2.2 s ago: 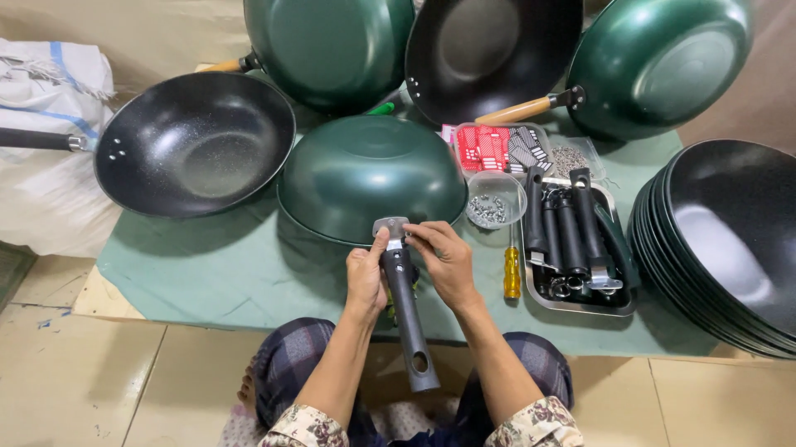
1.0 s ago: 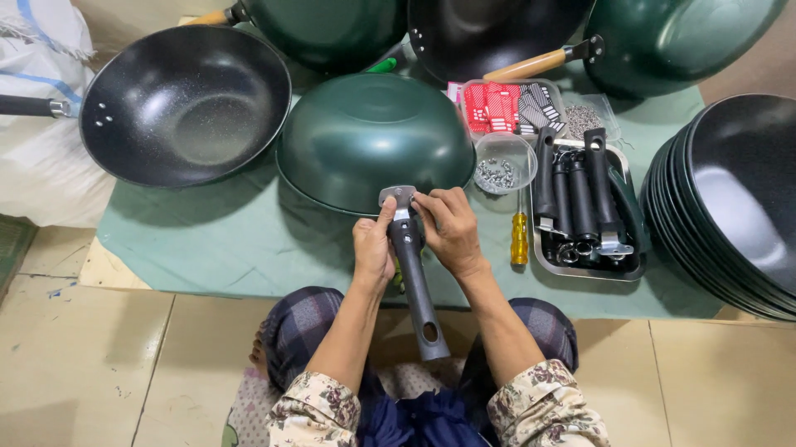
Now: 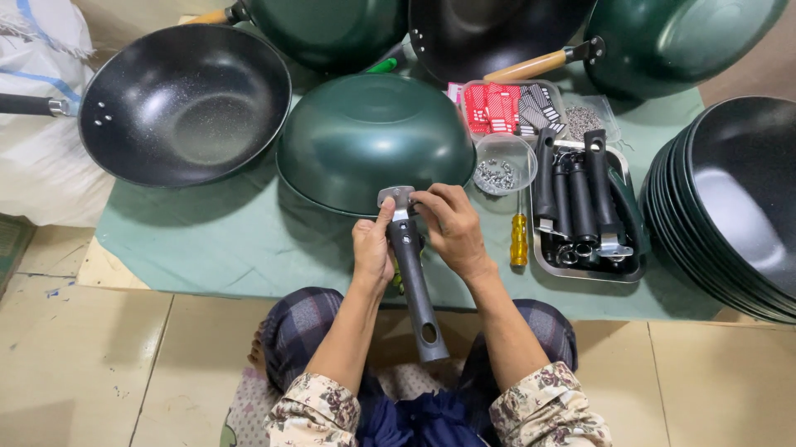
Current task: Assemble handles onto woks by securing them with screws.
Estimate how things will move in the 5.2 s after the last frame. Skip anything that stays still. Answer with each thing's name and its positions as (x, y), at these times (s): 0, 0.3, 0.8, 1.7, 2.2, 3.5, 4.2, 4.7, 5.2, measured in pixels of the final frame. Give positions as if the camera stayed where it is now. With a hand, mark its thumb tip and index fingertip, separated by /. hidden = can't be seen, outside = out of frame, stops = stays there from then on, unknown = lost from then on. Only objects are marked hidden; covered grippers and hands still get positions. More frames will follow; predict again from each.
green wok: (376, 143) (376, 143) (376, 143) (377, 144) (377, 144) (376, 145) (378, 146) (378, 155) (376, 162)
black wok handle with metal bracket: (413, 278) (414, 280) (413, 280) (413, 280) (413, 281) (413, 282) (414, 282) (411, 293) (408, 300)
left hand: (391, 203)/(393, 224) (391, 204)/(395, 222) (392, 204)/(396, 224) (391, 205)/(393, 224) (392, 205)/(396, 224) (393, 205)/(395, 225) (392, 209)/(396, 219) (391, 224)/(393, 233) (390, 231)/(388, 236)
right hand: (418, 202)/(413, 193) (405, 208)/(417, 192) (415, 201)/(413, 195) (410, 204)/(416, 194) (411, 203)/(416, 199) (411, 202)/(418, 203) (410, 203)/(417, 204) (404, 220)/(413, 219) (403, 227)/(411, 231)

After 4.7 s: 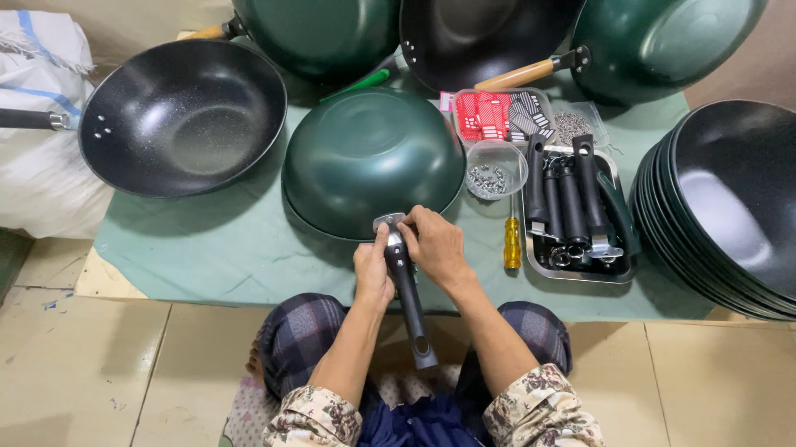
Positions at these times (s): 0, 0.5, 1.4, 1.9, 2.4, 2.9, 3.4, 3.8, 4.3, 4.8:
black wok handle with metal bracket: (407, 296) (404, 303) (412, 306) (422, 301) stops
left hand: (387, 230)/(389, 238) (386, 237)/(384, 242) (394, 255)/(364, 248) (445, 205)/(453, 190) (487, 161)/(486, 159) (477, 154)/(471, 150) (477, 154)/(472, 151) (478, 155)/(474, 151) (477, 164)/(475, 156) (477, 167)/(476, 158)
right hand: (399, 224)/(408, 224) (398, 232)/(406, 236) (401, 243)/(409, 240) (487, 179)/(485, 179) (497, 176)/(490, 178) (482, 181)/(479, 175) (487, 176)/(486, 176) (490, 177)/(489, 178) (495, 173)/(487, 170) (489, 176)/(488, 171)

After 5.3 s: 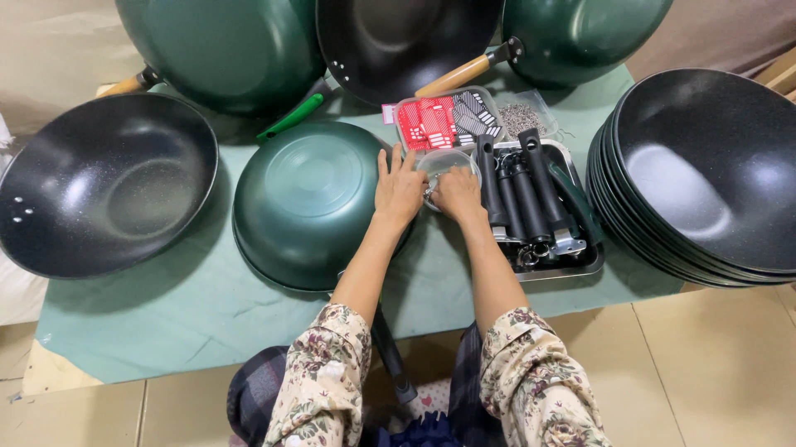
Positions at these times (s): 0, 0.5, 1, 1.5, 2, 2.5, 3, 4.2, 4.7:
black wok handle with metal bracket: (384, 341) (384, 341) (384, 341) (384, 341) (384, 341) (384, 341) (384, 341) (386, 324) (388, 331)
small silver screw: hidden hidden hidden (424, 165) (368, 205) (338, 259) (351, 246) hidden hidden
left hand: (427, 188)/(424, 181) (426, 187)/(423, 181) (425, 188)/(422, 181) (422, 174)/(420, 169) (372, 207)/(374, 203) (336, 260)/(344, 257) (341, 294)/(349, 293) (328, 265)/(325, 273) (334, 267)/(332, 275)
right hand: (437, 192)/(440, 188) (436, 188)/(442, 187) (438, 189)/(442, 190) (433, 169)/(428, 162) (375, 208)/(368, 199) (340, 264)/(332, 256) (354, 249)/(350, 240) (436, 222)/(433, 224) (364, 254)/(366, 247)

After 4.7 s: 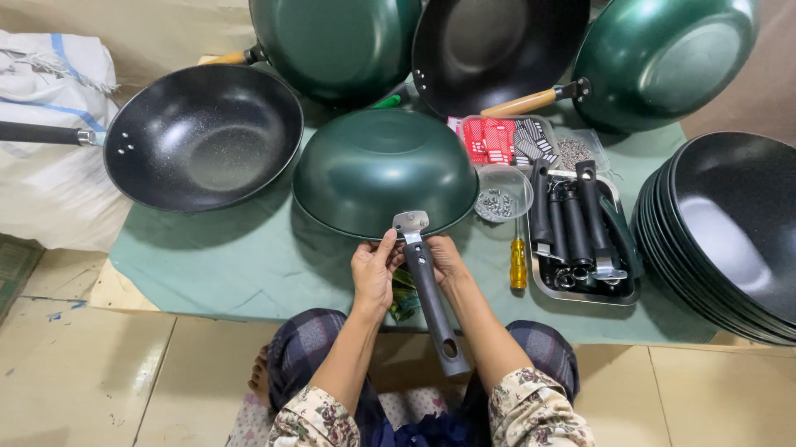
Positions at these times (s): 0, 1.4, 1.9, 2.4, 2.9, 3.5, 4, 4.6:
right hand: (414, 231)/(416, 226) (408, 233)/(408, 228) (403, 231)/(403, 226) (405, 236)/(403, 231) (406, 239)/(404, 234) (405, 242)/(403, 237) (405, 249)/(404, 244) (413, 250)/(412, 245)

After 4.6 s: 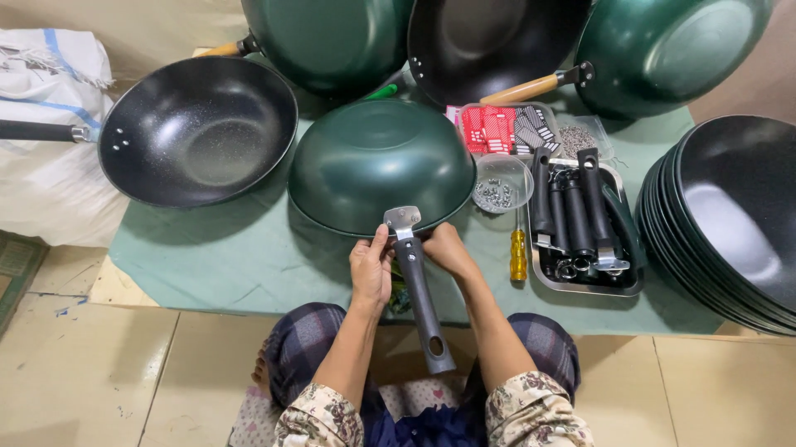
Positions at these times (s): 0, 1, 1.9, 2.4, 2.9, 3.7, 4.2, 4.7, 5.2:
green wok: (382, 166) (383, 173) (379, 174) (380, 176) (378, 183) stops
black wok handle with metal bracket: (419, 294) (427, 301) (428, 302) (427, 306) (423, 315) stops
left hand: (385, 226)/(386, 232) (393, 234)/(396, 238) (390, 233)/(395, 231) (391, 234)/(385, 223) (392, 242)/(379, 226) stops
right hand: (413, 242)/(412, 238) (409, 234)/(399, 227) (391, 232)/(394, 232) (392, 235)/(389, 234) (392, 239)/(385, 241) (392, 239)/(390, 238) stops

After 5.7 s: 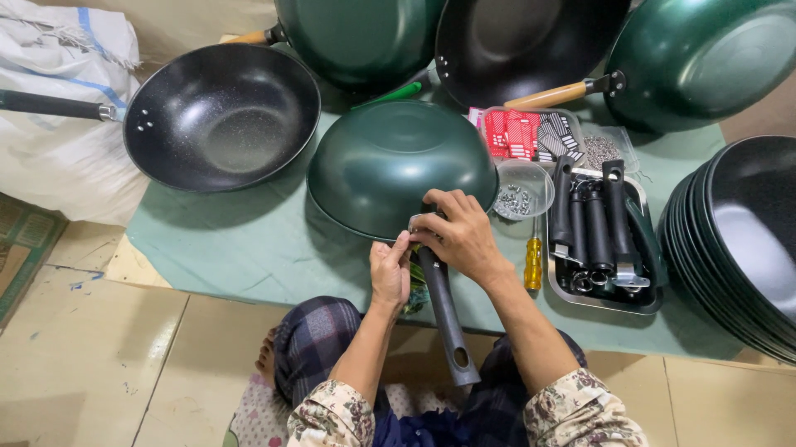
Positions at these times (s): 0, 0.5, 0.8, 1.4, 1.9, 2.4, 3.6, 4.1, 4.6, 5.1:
black wok handle with metal bracket: (444, 304) (444, 304) (443, 303) (442, 301) (443, 302) (442, 300) (442, 300) (441, 299) (438, 296) (429, 290)
right hand: (409, 229)/(418, 223) (416, 225)/(413, 225) (448, 216)/(421, 225) (425, 219)/(408, 227) (414, 222)/(414, 227) (410, 221)/(416, 226) (408, 224)/(416, 227) (409, 222)/(421, 229) (409, 225)/(420, 227) (470, 199)/(466, 192)

